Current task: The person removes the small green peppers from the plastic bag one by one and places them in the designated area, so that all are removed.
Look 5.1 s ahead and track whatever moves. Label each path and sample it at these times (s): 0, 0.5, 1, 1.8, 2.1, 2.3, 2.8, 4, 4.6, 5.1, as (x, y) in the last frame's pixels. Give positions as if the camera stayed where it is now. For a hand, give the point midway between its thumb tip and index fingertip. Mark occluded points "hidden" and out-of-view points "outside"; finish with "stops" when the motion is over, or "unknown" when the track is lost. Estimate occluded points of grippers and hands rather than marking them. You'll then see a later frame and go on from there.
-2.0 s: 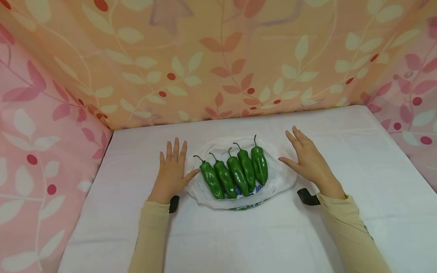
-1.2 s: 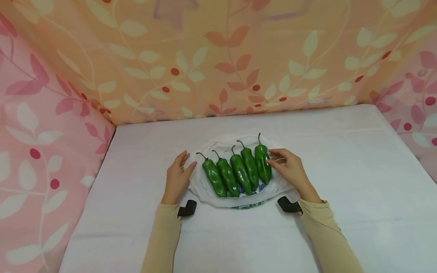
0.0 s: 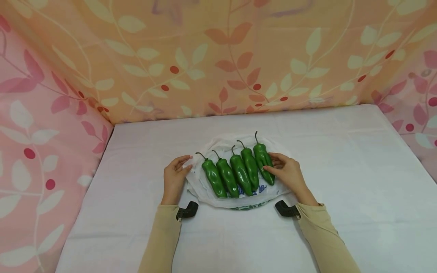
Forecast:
green pepper: (264, 163) (266, 159) (274, 151) (295, 140) (294, 138) (294, 139) (290, 138) stops
right hand: (266, 161) (268, 158) (277, 149) (299, 137) (298, 135) (296, 137) (300, 139) (286, 146) (264, 157) (255, 162)

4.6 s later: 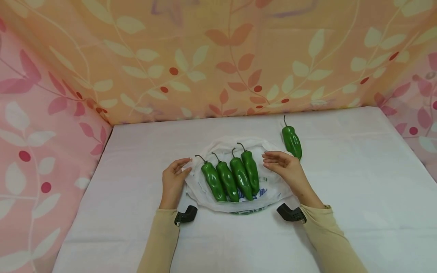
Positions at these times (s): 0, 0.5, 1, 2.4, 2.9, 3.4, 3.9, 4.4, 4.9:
green pepper: (251, 170) (251, 170) (251, 168) (255, 167) (255, 167) (257, 164) (260, 160) (265, 155) (271, 151)
right hand: (265, 160) (256, 165) (252, 168) (260, 165) (259, 167) (260, 165) (264, 161) (270, 155) (278, 151)

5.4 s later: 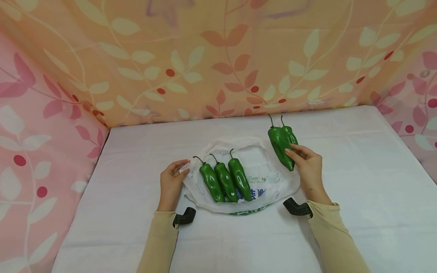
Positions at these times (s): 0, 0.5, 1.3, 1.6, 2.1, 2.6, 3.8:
green pepper: (281, 147) (292, 144) (309, 142) (309, 142) (305, 142) stops
right hand: (287, 148) (299, 144) (314, 142) (315, 141) (310, 141) (315, 143) (321, 144)

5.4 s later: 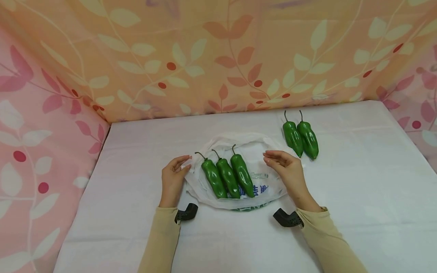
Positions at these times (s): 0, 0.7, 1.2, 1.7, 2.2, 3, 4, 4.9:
green pepper: (242, 174) (242, 174) (241, 173) (242, 172) (241, 173) (245, 167) (267, 152) (300, 140)
right hand: (265, 157) (247, 170) (243, 175) (246, 174) (243, 176) (249, 171) (271, 156) (305, 143)

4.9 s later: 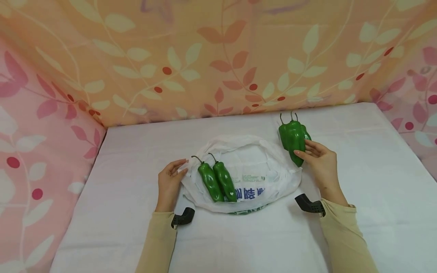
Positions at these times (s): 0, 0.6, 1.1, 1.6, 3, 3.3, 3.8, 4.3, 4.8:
green pepper: (296, 142) (315, 134) (321, 141) (318, 142) (316, 140) stops
right hand: (300, 145) (320, 137) (327, 143) (327, 146) (330, 142) (324, 144) (301, 152) (275, 159) (247, 173)

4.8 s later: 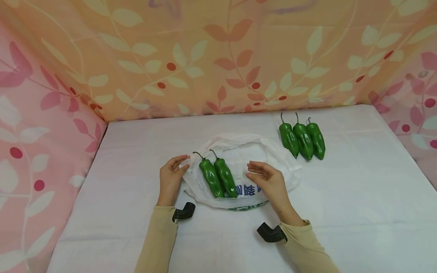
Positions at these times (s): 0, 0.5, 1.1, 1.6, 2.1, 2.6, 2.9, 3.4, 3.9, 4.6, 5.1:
green pepper: (225, 177) (225, 177) (226, 174) (229, 171) (231, 169) (232, 168) (234, 167) (237, 163) (241, 160) (255, 155) (262, 152)
right hand: (248, 170) (230, 181) (230, 183) (236, 180) (241, 176) (241, 178) (243, 175) (246, 172) (251, 169) (264, 163) (271, 159)

